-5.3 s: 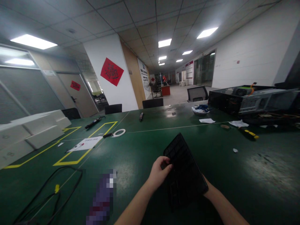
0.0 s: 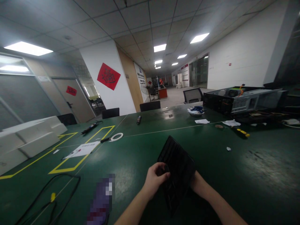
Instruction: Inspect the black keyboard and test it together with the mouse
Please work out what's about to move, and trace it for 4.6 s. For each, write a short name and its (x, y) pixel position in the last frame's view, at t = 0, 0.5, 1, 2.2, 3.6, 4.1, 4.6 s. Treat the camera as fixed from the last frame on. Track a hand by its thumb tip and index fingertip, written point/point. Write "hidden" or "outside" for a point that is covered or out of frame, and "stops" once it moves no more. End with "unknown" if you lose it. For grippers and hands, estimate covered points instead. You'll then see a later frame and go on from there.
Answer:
black keyboard: (177, 172) (182, 178) stops
left hand: (170, 175)/(167, 170) (171, 182)/(168, 172) (159, 162)/(159, 169) (166, 168)/(164, 175) (167, 177)/(168, 175) (159, 169)/(159, 168) (168, 182)/(167, 173)

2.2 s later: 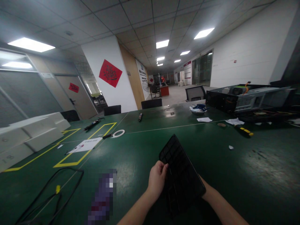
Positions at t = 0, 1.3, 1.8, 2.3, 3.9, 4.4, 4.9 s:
black keyboard: (181, 175) (182, 174) (182, 174) (182, 175) (118, 149) (118, 149) (134, 140)
black mouse: hidden hidden hidden hidden (248, 176) (197, 154) (180, 162)
left hand: (166, 165)/(164, 171) (168, 173)/(168, 171) (159, 165)/(160, 164) (169, 178)/(168, 169) (96, 172)/(95, 174) unknown

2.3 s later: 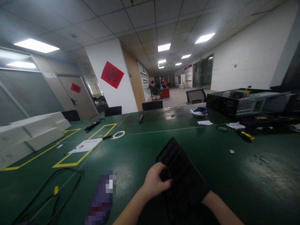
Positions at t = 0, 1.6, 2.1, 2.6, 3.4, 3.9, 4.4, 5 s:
black keyboard: (182, 178) (119, 151) (119, 151) (135, 142) (181, 178) stops
black mouse: hidden (250, 181) (198, 157) (180, 165) hidden hidden hidden hidden
left hand: (169, 181)/(168, 173) (95, 173)/(94, 176) unknown
right hand: (180, 171)/(172, 168) (248, 185)/(248, 173) (198, 163)/(195, 151) (180, 170)/(178, 159) unknown

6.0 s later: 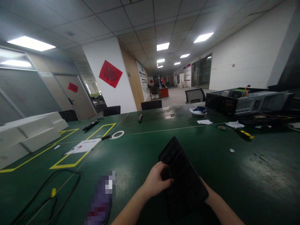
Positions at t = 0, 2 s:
black keyboard: (183, 178) (132, 148)
left hand: (171, 181)/(170, 170) (115, 144)/(116, 148)
right hand: (183, 167)/(177, 168) (201, 168)/(194, 154)

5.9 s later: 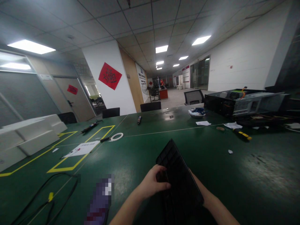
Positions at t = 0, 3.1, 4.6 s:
black keyboard: (179, 181) (128, 153) (177, 179)
left hand: (169, 187)/(167, 172) (130, 154)/(127, 154) (159, 165)/(157, 169)
right hand: (179, 170)/(175, 168) (180, 174)/(177, 162) (178, 166)/(170, 167)

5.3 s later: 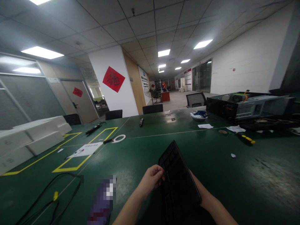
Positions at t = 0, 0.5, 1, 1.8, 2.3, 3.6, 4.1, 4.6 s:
black keyboard: (179, 182) (179, 182) (179, 181) (179, 181) (164, 171) (130, 154) stops
black mouse: hidden hidden hidden hidden hidden (245, 186) (201, 160) (179, 166)
left hand: (164, 172)/(163, 174) (165, 175)/(165, 180) (166, 176)/(164, 180) (165, 175)/(164, 172) (155, 171)/(154, 164) (99, 172)/(103, 166) (104, 160)/(102, 158) (129, 156)/(127, 156)
right hand: (180, 171)/(172, 172) (181, 170)/(175, 169) (181, 171)/(175, 171) (180, 171)/(174, 171) (177, 184)/(172, 173) (242, 191)/(241, 176) (199, 165)/(197, 154) (179, 170)/(177, 161)

